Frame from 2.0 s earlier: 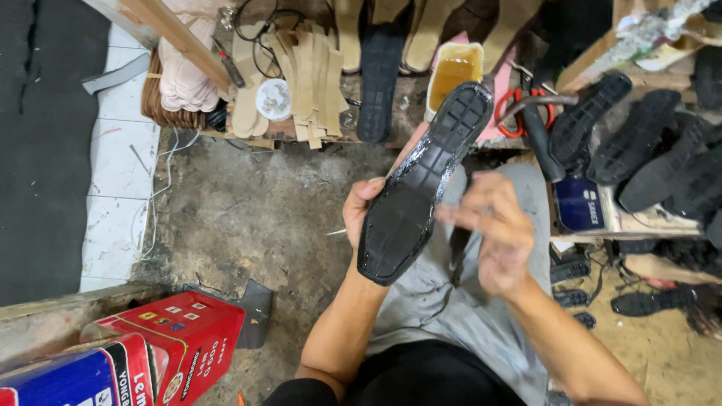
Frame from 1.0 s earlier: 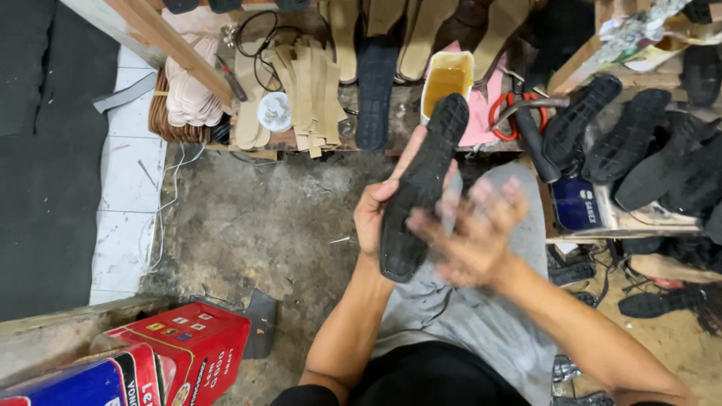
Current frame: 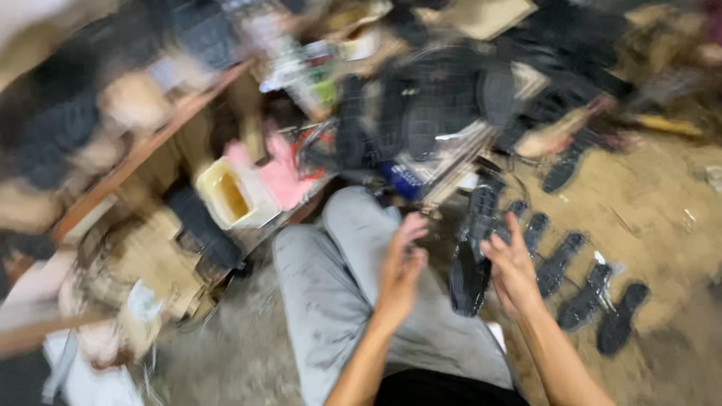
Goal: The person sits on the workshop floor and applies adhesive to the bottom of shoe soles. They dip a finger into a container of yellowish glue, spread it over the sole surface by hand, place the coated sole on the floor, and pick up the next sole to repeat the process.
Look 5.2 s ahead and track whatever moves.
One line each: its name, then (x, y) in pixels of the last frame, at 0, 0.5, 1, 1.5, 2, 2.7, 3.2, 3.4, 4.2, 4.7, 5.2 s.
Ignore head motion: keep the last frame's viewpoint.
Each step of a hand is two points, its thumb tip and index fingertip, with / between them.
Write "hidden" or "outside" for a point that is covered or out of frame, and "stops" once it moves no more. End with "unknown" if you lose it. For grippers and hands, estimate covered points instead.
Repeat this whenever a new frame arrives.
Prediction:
black rubber shoe sole: (474, 250) (595, 204) (605, 195) stops
black rubber shoe sole: (205, 226) (205, 226) (205, 226) (196, 234) (256, 380) (236, 299) (231, 285) (213, 287) (234, 344) (227, 362) (256, 329)
left hand: (420, 253)/(413, 218) (318, 275)/(311, 244) (210, 255)/(185, 245) (222, 258)/(190, 260) (231, 367)/(241, 330) (216, 326)/(219, 256) (212, 311)/(206, 246) (203, 315)/(183, 255) (208, 340)/(231, 288) (207, 381)/(208, 295) (238, 346)/(244, 297)
right hand: (485, 250)/(508, 216) (609, 196)/(640, 201) (467, 255)/(470, 242) (419, 205)/(415, 183) (259, 215)/(245, 183) (309, 280)/(264, 266) (324, 341)/(290, 293) (317, 361)/(285, 305) (270, 206)/(251, 181) (260, 240)/(274, 222) (301, 332)/(266, 311)

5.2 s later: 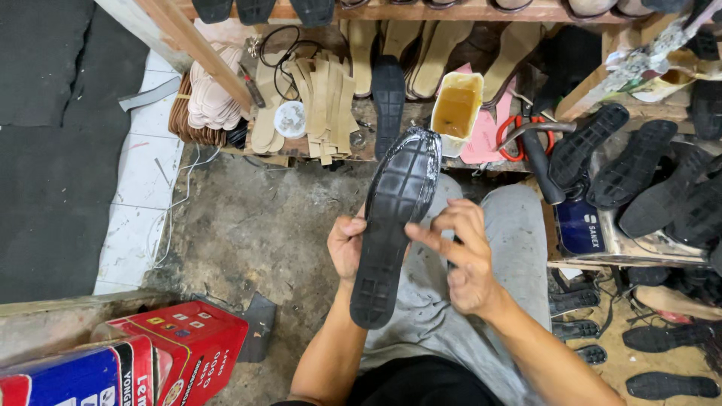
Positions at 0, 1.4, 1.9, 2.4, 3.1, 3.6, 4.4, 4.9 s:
black rubber shoe sole: (395, 226) (404, 165) (349, 159) (342, 233) (381, 256) (381, 250) (384, 226) (404, 208)
left hand: (357, 221)/(395, 192) (368, 197)/(393, 129) (344, 198)/(307, 127) (329, 190)/(370, 160) (346, 207)/(402, 180) (348, 205)/(408, 183) (343, 216)/(387, 165) (360, 193)/(412, 151)
right hand: (466, 268)/(415, 220) (431, 284)/(410, 238) (420, 289)/(411, 237) (429, 195)/(442, 136) (485, 211)/(437, 182) (440, 263)/(422, 211) (464, 165)/(441, 161) (488, 252)/(431, 219)

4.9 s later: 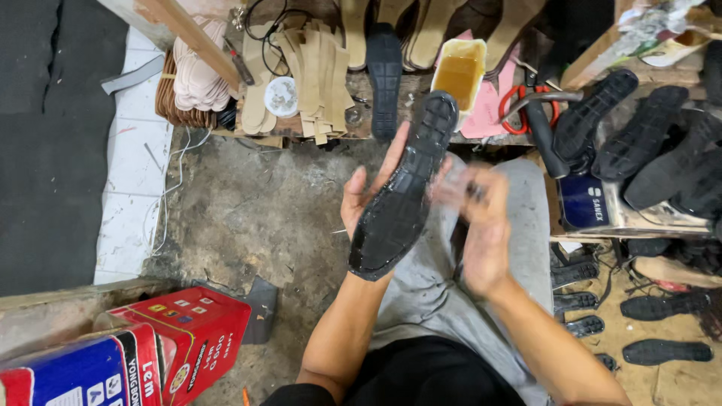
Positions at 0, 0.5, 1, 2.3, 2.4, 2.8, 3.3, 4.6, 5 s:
black rubber shoe sole: (403, 187) (404, 194) (417, 208) (673, 390) stops
black rubber shoe sole: (384, 80) (384, 80) (384, 80) (384, 80) (384, 80) (384, 80) (373, 88) (427, 161) (416, 148)
left hand: (358, 173)/(411, 127) (355, 167)/(415, 135) (403, 175)/(450, 151) (371, 167)/(380, 147) (353, 150)/(360, 131) (368, 113)/(349, 88) (378, 116)/(351, 95) (385, 157)/(443, 122) (377, 146)/(427, 103)
right hand: (493, 231)/(432, 198) (454, 189)/(428, 158) (480, 242)/(493, 191) (624, 389)/(609, 384) (567, 358)/(557, 350) (535, 283)/(540, 271) (497, 191)/(507, 164) (516, 223)/(452, 166) (483, 261)/(436, 201)

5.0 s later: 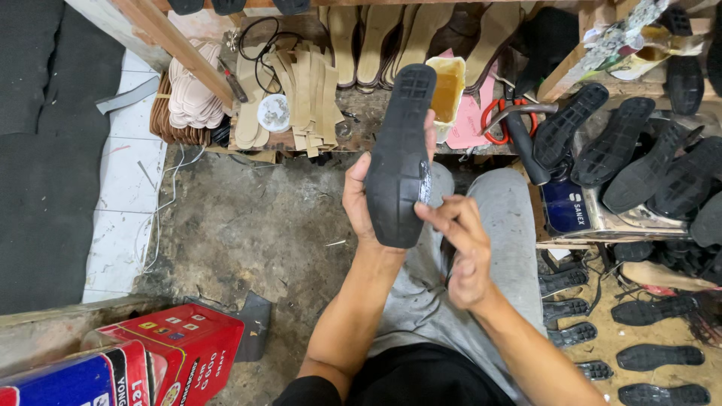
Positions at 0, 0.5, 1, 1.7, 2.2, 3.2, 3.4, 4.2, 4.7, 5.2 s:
black rubber shoe sole: (402, 156) (360, 149) (364, 213) (374, 225) (381, 226) (370, 193) (380, 193) (389, 164) (391, 147) (317, 153)
left hand: (365, 155)/(412, 114) (345, 181)/(330, 116) (327, 215)/(379, 164) (342, 238)/(393, 189) (346, 239)/(387, 191) (342, 219)/(362, 166) (350, 218)/(372, 164) (359, 185)/(379, 125) (368, 169)/(368, 103) (357, 186)/(283, 143)
right hand: (469, 262)/(423, 206) (437, 295)/(422, 229) (446, 123)/(455, 90) (535, 178)/(442, 150) (481, 229)/(432, 182) (434, 118)/(447, 106) (482, 156)/(440, 143) (440, 286)/(397, 240) (441, 262)/(419, 211) (428, 263)/(412, 220)

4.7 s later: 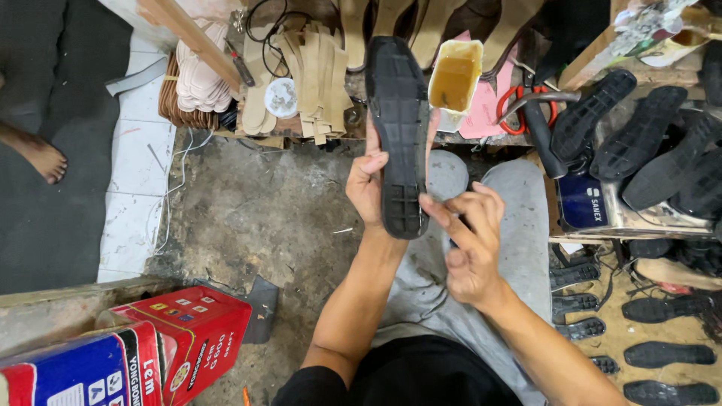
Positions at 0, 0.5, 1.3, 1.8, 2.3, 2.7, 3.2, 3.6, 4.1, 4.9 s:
black rubber shoe sole: (400, 138) (324, 144) (378, 236) (394, 231) (397, 225) (382, 213) (394, 203) (405, 196) (399, 178) (408, 179)
left hand: (376, 159)/(378, 90) (364, 178)/(290, 131) (356, 183)/(392, 161) (358, 174)/(413, 144) (360, 173)/(411, 145) (356, 194)/(385, 156) (355, 193)/(400, 145) (366, 186)/(410, 137) (362, 163)/(403, 127) (372, 157)/(411, 118)
right hand: (449, 258)/(427, 204) (435, 259)/(421, 213) (447, 100)/(460, 84) (478, 224)/(437, 187) (438, 244)/(424, 201) (437, 102)/(449, 76) (491, 175)/(440, 148) (469, 213)/(424, 191) (459, 258)/(412, 233) (485, 125)/(451, 105)

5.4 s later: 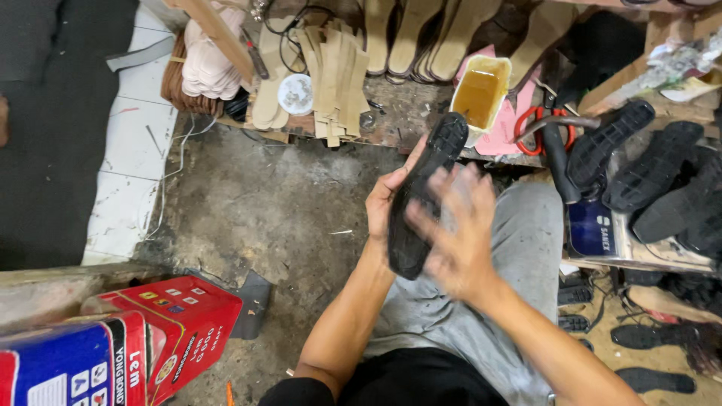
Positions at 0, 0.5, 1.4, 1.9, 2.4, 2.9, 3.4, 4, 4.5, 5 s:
black rubber shoe sole: (424, 196) (422, 210) (418, 189) (507, 245) (574, 336) (501, 359) outside stops
left hand: (399, 173)/(430, 136) (399, 189)/(420, 151) (381, 172)/(422, 150) (510, 245)/(542, 220) (415, 198)/(427, 177) (367, 166)/(371, 144) (373, 165)/(376, 143) (387, 195)/(389, 160) (382, 239)/(385, 206) (400, 229)/(400, 201)
right hand: (433, 258)/(410, 216) (430, 244)/(415, 201) (485, 249)/(487, 195) (536, 283)/(591, 238) (616, 366)/(662, 369) (553, 374)/(559, 385) outside (544, 332)/(567, 327) (506, 254)/(539, 236) (603, 121)/(690, 88)

